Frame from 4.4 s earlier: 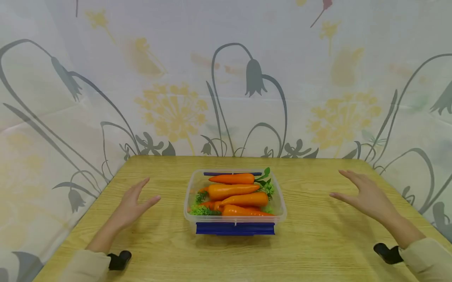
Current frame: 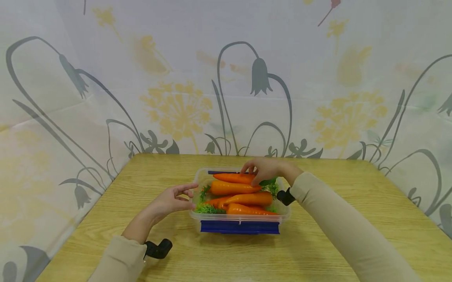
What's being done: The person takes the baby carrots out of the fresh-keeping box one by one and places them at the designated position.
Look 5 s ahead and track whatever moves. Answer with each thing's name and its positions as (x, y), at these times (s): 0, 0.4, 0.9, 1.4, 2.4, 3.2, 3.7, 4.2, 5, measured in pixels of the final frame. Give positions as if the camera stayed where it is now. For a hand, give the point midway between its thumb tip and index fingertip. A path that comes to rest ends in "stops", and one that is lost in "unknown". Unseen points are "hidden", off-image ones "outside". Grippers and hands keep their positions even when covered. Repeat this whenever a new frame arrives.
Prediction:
orange carrot with broad green leaves: (239, 179) (239, 178) (243, 174) (254, 173) (287, 171) (296, 182) (298, 187) (298, 190) (301, 191)
right hand: (248, 181) (247, 179) (250, 175) (261, 174) (289, 174) (298, 184) (299, 188) (300, 190) (301, 179)

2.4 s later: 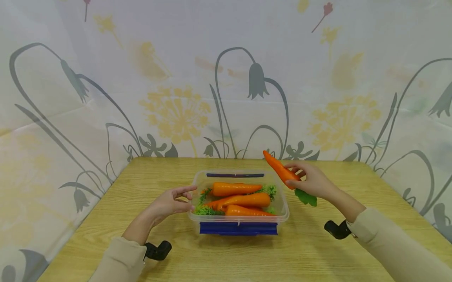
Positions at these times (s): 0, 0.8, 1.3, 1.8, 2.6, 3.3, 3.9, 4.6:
orange carrot with broad green leaves: (283, 172) (293, 182) (295, 187) (295, 190) (298, 192) stops
right hand: (286, 175) (295, 185) (297, 189) (297, 191) (298, 180) (284, 170) (270, 167) (248, 171)

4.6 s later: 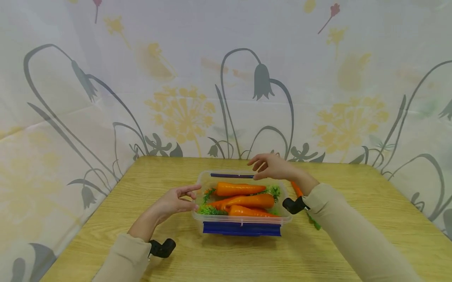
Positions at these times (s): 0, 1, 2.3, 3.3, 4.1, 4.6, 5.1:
orange carrot with feathery green top: (238, 190) (237, 190) (255, 174) (275, 180) (306, 186) (317, 185) (318, 191)
right hand: (252, 171) (240, 188) (258, 173) (281, 180) (308, 183) (319, 183) (319, 189)

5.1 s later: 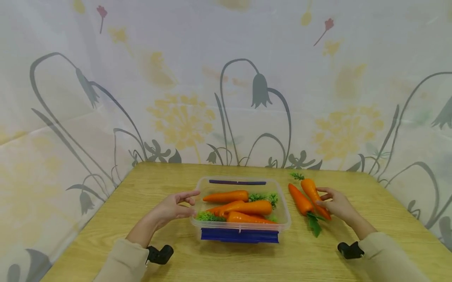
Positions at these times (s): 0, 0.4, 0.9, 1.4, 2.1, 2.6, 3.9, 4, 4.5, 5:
orange carrot with feathery green top: (314, 197) (312, 198) (311, 202) (301, 194) stops
orange carrot with feathery green top: (251, 208) (251, 208) (251, 208) (251, 208) (251, 208) (251, 208) (250, 207) (248, 206) (244, 204) (245, 197)
right hand: (317, 195) (314, 198) (314, 199) (309, 188) (285, 181) (266, 184) (254, 204) (251, 203) (243, 201) (243, 195)

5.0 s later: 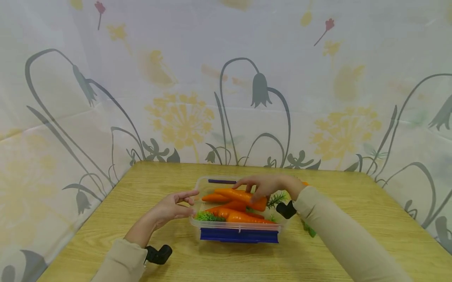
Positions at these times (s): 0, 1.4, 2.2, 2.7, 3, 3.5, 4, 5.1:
orange carrot with feathery green top: (244, 197) (284, 186) (305, 193) (317, 195) (325, 198) (326, 204) stops
right hand: (243, 195) (281, 180) (302, 188) (314, 191) (321, 194) (324, 200) (323, 202) (309, 182)

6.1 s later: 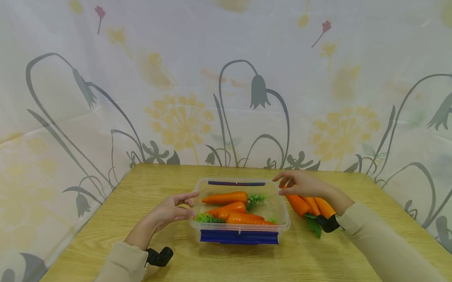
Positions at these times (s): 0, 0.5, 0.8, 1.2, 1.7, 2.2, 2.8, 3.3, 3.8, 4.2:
thick orange carrot with green top: (246, 220) (246, 220) (246, 220) (246, 220) (246, 220) (247, 219) (253, 212) (267, 210) (283, 206) (295, 203)
right hand: (277, 187) (255, 189) (245, 194) (241, 212) (238, 222) (238, 221) (241, 208) (254, 204) (271, 199) (284, 193)

